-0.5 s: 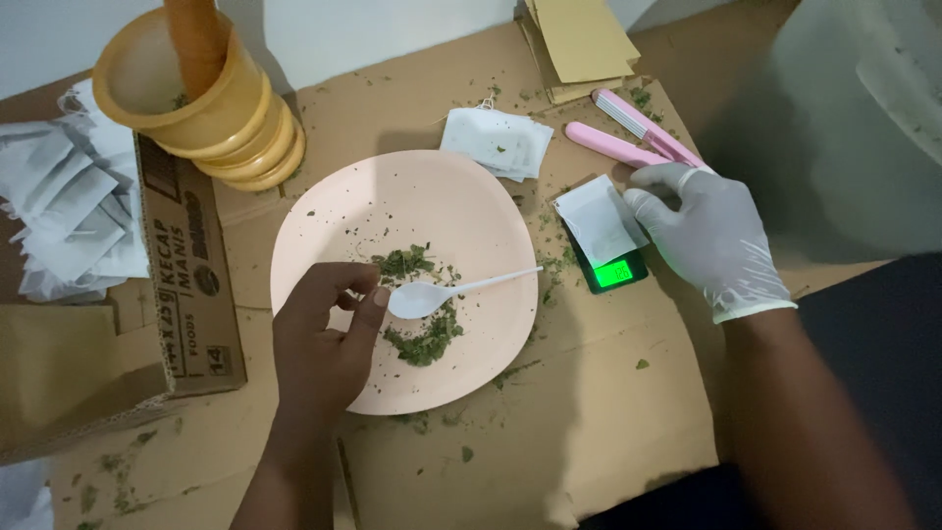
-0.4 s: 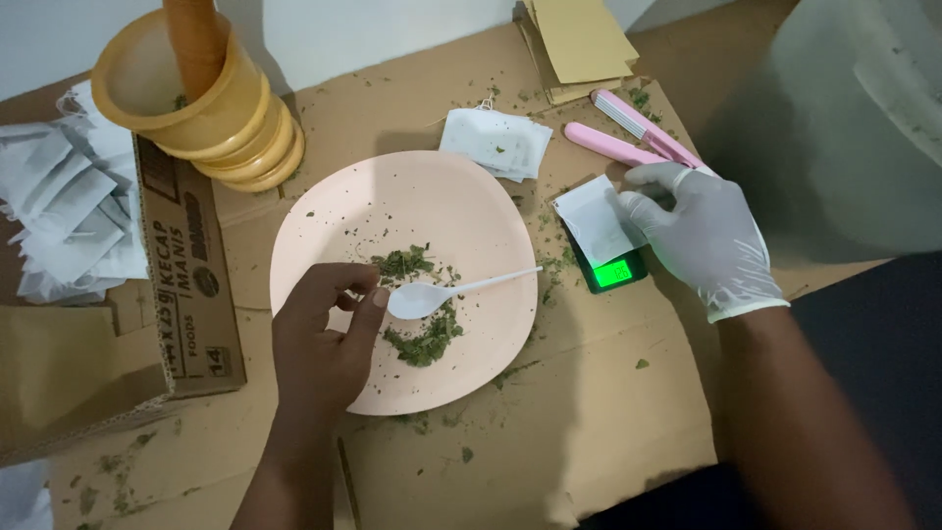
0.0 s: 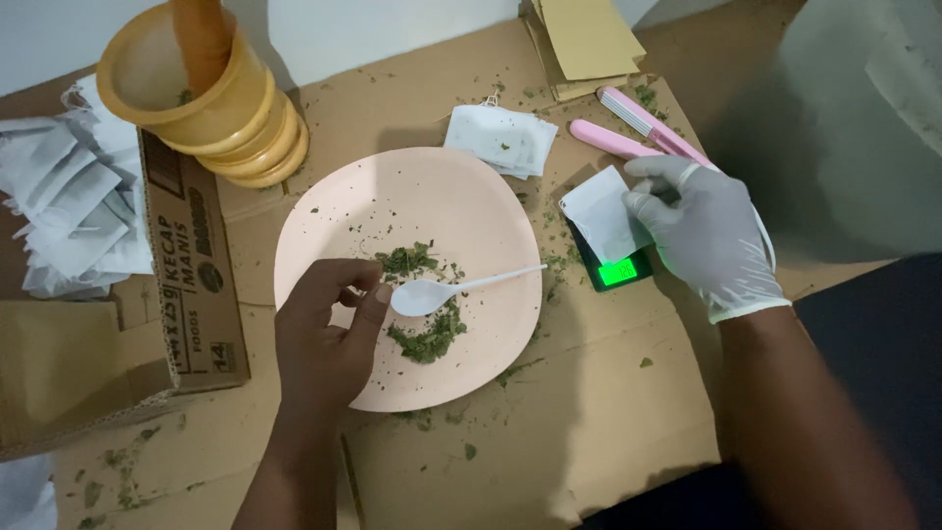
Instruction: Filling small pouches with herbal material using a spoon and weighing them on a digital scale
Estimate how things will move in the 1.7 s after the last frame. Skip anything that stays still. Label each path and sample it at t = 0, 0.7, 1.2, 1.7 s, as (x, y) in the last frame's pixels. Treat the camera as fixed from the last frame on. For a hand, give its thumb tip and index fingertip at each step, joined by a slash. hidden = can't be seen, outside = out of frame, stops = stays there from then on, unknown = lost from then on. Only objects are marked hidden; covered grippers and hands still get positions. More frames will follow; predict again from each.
small white pouch: (605, 215) (419, 274) (346, 258) (323, 256)
white plastic spoon: (453, 289) (453, 289) (453, 289) (455, 265)
left hand: (382, 281)/(378, 267) (403, 298)/(396, 246) (332, 268)/(322, 259) (295, 258)/(293, 245)
right hand: (636, 207)/(626, 177) (453, 279)/(448, 248) (480, 280)/(476, 255) (497, 266)/(490, 255)

